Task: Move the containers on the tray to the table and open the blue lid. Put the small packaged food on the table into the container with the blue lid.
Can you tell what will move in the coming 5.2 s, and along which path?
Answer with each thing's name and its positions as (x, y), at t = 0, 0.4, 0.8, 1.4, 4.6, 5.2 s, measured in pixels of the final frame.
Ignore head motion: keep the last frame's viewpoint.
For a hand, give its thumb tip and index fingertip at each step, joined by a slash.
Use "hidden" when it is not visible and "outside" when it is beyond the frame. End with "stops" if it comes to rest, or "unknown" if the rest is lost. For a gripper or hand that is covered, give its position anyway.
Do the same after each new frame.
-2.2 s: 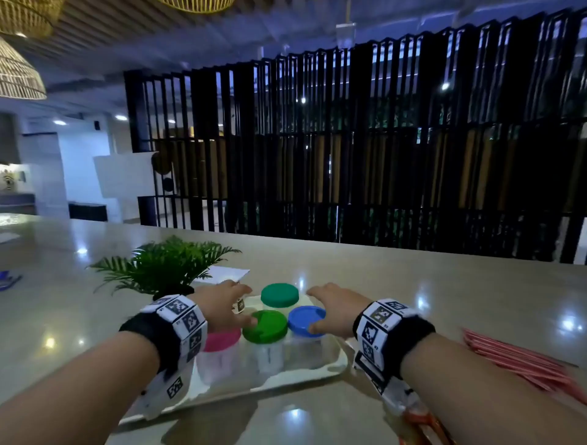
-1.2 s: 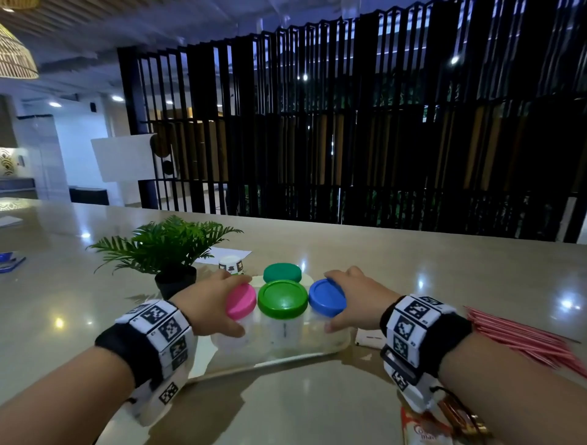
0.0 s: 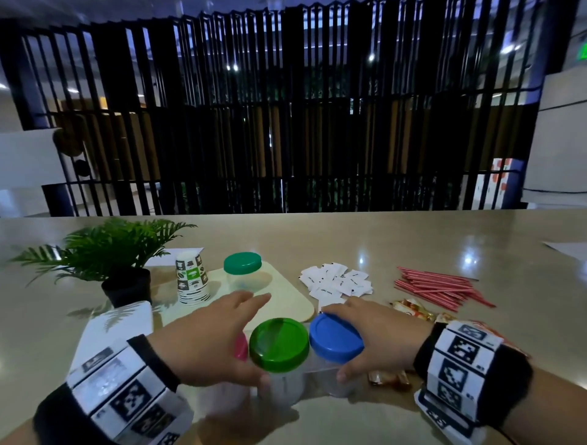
set of three clear containers with colored lids: (280, 362) (300, 364) (301, 362) (301, 366) hidden (304, 361)
round blue lid: (336, 338) (329, 331) (326, 334) (324, 336) (414, 438) (414, 438)
left hand: (276, 387)/(275, 285) (317, 381)/(311, 316) (308, 384)/(301, 326) (308, 385)/(302, 323) unknown
right hand: (330, 379)/(318, 308) (310, 355)/(329, 319) (314, 362)/(324, 323) (315, 364)/(323, 320) unknown

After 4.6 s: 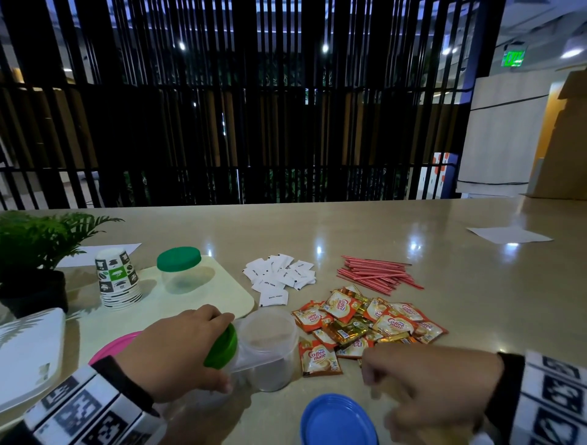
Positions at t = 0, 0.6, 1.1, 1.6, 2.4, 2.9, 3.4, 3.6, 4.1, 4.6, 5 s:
set of three clear containers with colored lids: hidden (229, 361) (229, 362) (229, 363) (238, 360) (261, 363) (266, 365) (267, 363) (263, 364) (266, 365) (268, 358)
orange creamer packet: hidden hidden hidden (341, 314) (313, 274) (273, 309) (266, 326) (265, 328) (259, 340) (262, 349) (262, 349)

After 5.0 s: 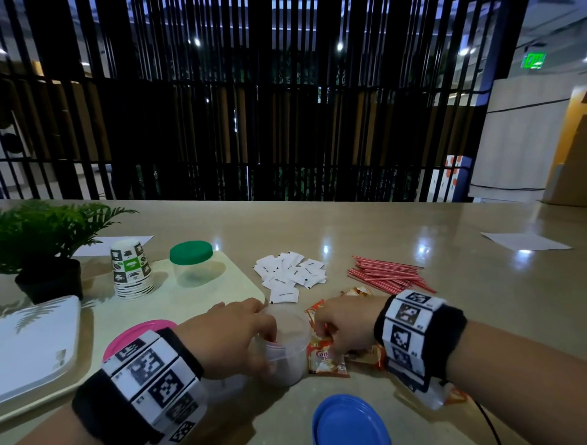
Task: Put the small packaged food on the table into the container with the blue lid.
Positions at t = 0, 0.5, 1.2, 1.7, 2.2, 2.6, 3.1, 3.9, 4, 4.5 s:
orange creamer packet: (327, 360) (327, 354) (286, 310) (274, 336) hidden hidden hidden hidden hidden hidden
orange creamer packet: hidden hidden hidden hidden hidden (354, 305) (349, 301) (311, 274) (298, 285) (276, 324)
left hand: (276, 367)/(280, 337) (275, 370)/(277, 339) (275, 372)/(281, 333) (275, 370)/(274, 313) (276, 367)/(281, 332) (278, 367)/(280, 333) (276, 367)/(280, 335) (276, 368)/(278, 334) (277, 368)/(277, 332) (275, 367)/(275, 322)
right hand: (327, 354)/(321, 336) (328, 372)/(325, 339) (283, 297)/(292, 300) (285, 322)/(291, 329) (287, 311)/(287, 321) (350, 285)/(352, 291) (346, 314)/(360, 296) (315, 265)/(310, 265) (302, 275)/(294, 271) (281, 313)/(276, 300)

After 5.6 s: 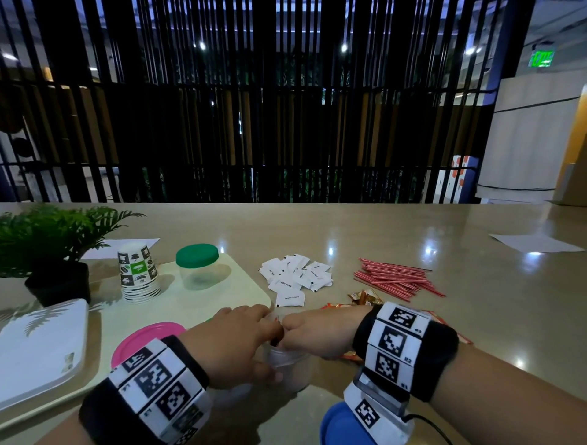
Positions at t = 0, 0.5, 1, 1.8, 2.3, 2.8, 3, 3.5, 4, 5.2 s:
orange creamer packet: hidden (373, 303) (371, 302) (357, 274) (300, 324) (286, 338) hidden hidden hidden hidden
left hand: (285, 370)/(290, 329) (285, 373)/(289, 337) (287, 374)/(291, 338) (285, 374)/(290, 336) (286, 373)/(292, 333) (286, 373)/(290, 327) (286, 372)/(289, 329) (285, 373)/(298, 318) (285, 372)/(286, 325) (286, 372)/(296, 331)
right hand: (281, 345)/(284, 356) (349, 271)/(349, 274) (373, 316)/(382, 299) (362, 277)/(361, 274) (306, 307)/(294, 312) (296, 324)/(282, 334) (292, 331)/(305, 348) (281, 373)/(315, 367) (277, 386)/(304, 363) (352, 364)/(356, 332)

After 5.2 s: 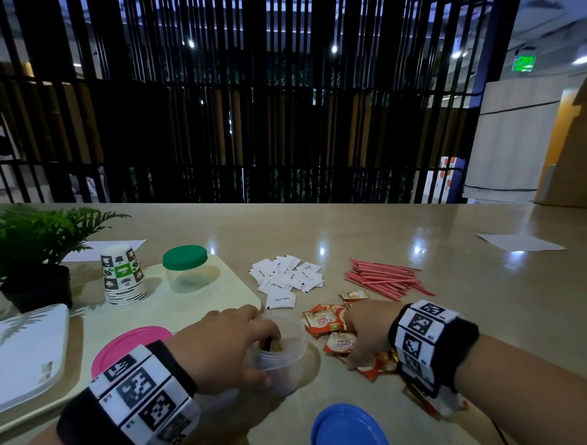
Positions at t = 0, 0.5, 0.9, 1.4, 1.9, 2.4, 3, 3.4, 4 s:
orange creamer packet: (341, 343) (332, 282) (287, 334) (283, 341) (276, 342) (276, 346) hidden hidden hidden
orange creamer packet: (368, 367) (368, 367) (368, 367) (368, 367) (368, 367) (368, 367) (368, 367) (368, 367) (356, 346)
left hand: (277, 377)/(288, 334) (278, 377)/(288, 333) (277, 376)/(287, 332) (277, 376)/(285, 329) (274, 382)/(269, 328) (272, 386)/(279, 343) (273, 386)/(294, 336) (272, 379)/(289, 345) (271, 384)/(287, 345)
right hand: (344, 366)/(347, 333) (334, 283)/(329, 283) (294, 308)/(283, 318) (290, 327)/(276, 332) (284, 330)/(278, 334) (280, 329)/(273, 331) (287, 326)/(272, 329) (343, 285)/(334, 292) (357, 372)/(356, 337)

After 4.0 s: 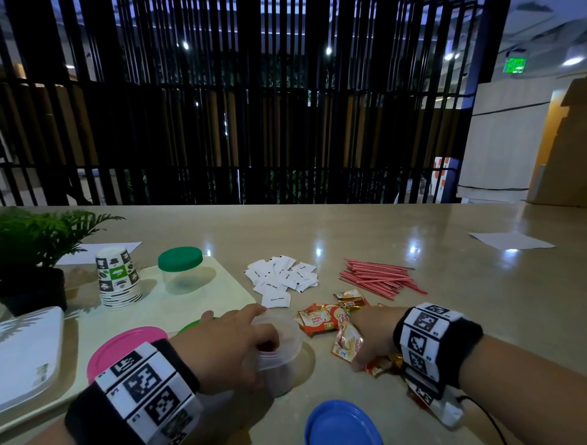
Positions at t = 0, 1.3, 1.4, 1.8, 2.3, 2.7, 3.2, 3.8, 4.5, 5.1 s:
orange creamer packet: (348, 341) (281, 314) (276, 321) (269, 340) (258, 341) (254, 343) hidden hidden hidden hidden
orange creamer packet: hidden hidden hidden hidden hidden hidden hidden (398, 332) (399, 323) (284, 296)
left hand: (265, 380)/(281, 343) (267, 375)/(286, 327) (267, 375)/(285, 328) (268, 375)/(285, 321) (267, 378)/(277, 317) (267, 378)/(286, 320) (265, 381)/(280, 334) (266, 388)/(280, 343) (265, 387)/(278, 341) (264, 381)/(279, 331)
right hand: (350, 368)/(350, 334) (282, 317)/(291, 319) (273, 323)/(289, 325) (275, 331)/(276, 333) (274, 326)/(276, 327) (280, 328)/(283, 331) (308, 287)/(300, 292) (396, 317)/(391, 311) (399, 316)/(411, 309) (285, 286)/(293, 286)

